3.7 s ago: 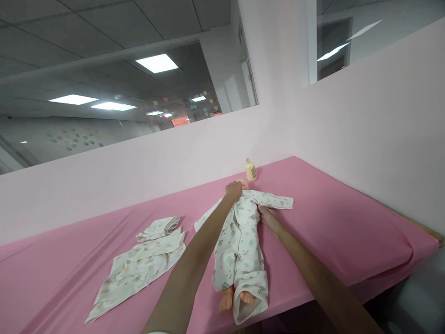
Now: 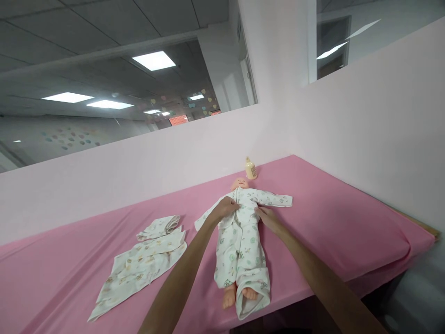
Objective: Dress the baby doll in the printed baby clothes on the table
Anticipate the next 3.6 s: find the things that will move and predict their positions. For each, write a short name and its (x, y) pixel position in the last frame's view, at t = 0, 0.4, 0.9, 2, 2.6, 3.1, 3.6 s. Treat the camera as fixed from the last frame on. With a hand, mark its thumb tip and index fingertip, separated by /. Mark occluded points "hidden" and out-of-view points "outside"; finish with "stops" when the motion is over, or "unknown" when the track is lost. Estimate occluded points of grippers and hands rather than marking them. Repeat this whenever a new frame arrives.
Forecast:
left hand: (239, 208)/(230, 208) (237, 209)/(232, 210) (235, 207)/(236, 205) (236, 207)/(234, 204) (212, 209)/(214, 214) (207, 209)/(205, 211) (214, 198)/(215, 204)
right hand: (254, 208)/(251, 212) (253, 209)/(250, 212) (254, 208)/(250, 210) (253, 209)/(250, 210) (266, 203)/(264, 209) (278, 199)/(281, 200) (268, 191)/(269, 195)

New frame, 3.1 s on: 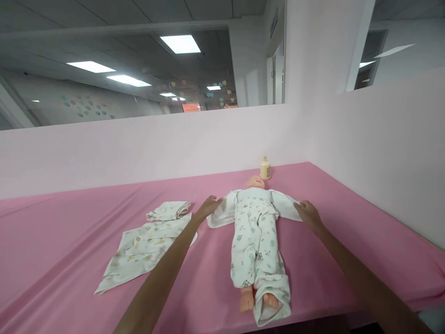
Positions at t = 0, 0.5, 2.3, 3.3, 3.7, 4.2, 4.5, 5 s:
green-print baby shirt: (254, 197) (255, 199) (256, 198) (271, 201) (278, 201) (289, 203) (304, 207) (306, 205)
left hand: (222, 200)/(218, 203) (228, 191)/(227, 197) (215, 208)/(215, 212) (214, 207)/(212, 212) (220, 191)/(221, 194) (273, 199)/(274, 197) (269, 199)/(271, 197) (288, 206)/(291, 205)
right hand: (296, 204)/(298, 205) (284, 193)/(285, 199) (229, 208)/(226, 205) (212, 218)/(213, 213) (304, 196)/(305, 201) (317, 199)/(314, 204) (346, 200)/(341, 201) (294, 202)/(298, 201)

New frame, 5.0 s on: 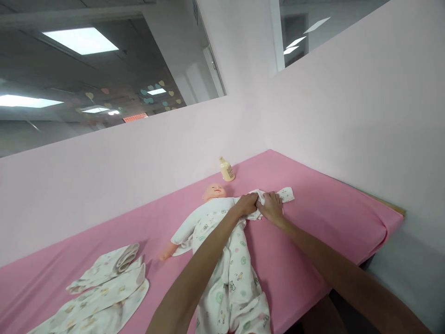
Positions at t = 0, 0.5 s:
right hand: (259, 200)/(263, 197) (268, 200)/(268, 198)

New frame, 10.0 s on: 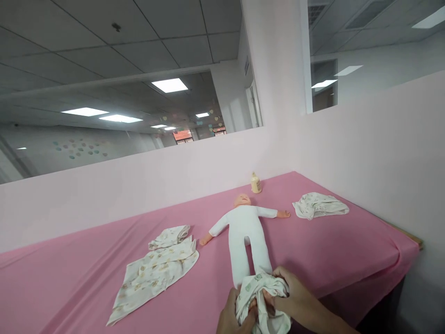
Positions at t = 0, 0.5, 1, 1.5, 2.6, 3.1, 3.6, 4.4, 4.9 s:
green-print baby pants: (263, 297) (266, 301) (274, 315) (276, 222) (287, 213) (284, 234) (296, 222) (291, 269) (283, 199)
right hand: (267, 296)/(268, 287) (269, 302)/(267, 290) (303, 319)/(281, 287) (296, 185)/(295, 183) (270, 166)/(275, 164) (274, 182)/(270, 164) (294, 171)/(289, 156) (288, 258)/(283, 251) (284, 191)/(287, 191)

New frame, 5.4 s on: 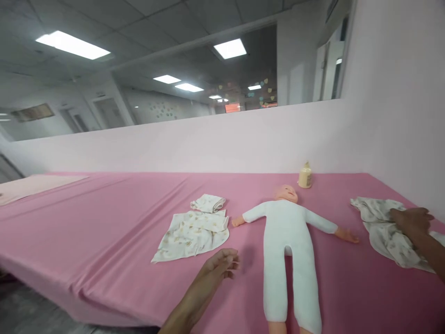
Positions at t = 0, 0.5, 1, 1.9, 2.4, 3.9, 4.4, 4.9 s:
green-print baby pants: (397, 233) (433, 250) stops
yellow-print baby shirt: (193, 234) (193, 234) (201, 234) outside (299, 291) hidden (236, 269) (274, 318)
left hand: (234, 257)/(238, 256) (220, 250)/(221, 239) (191, 230)/(188, 230) (237, 260)/(237, 235) (291, 292)/(292, 267) (218, 226)/(204, 236) (187, 200)/(196, 200) (305, 308)/(295, 285)

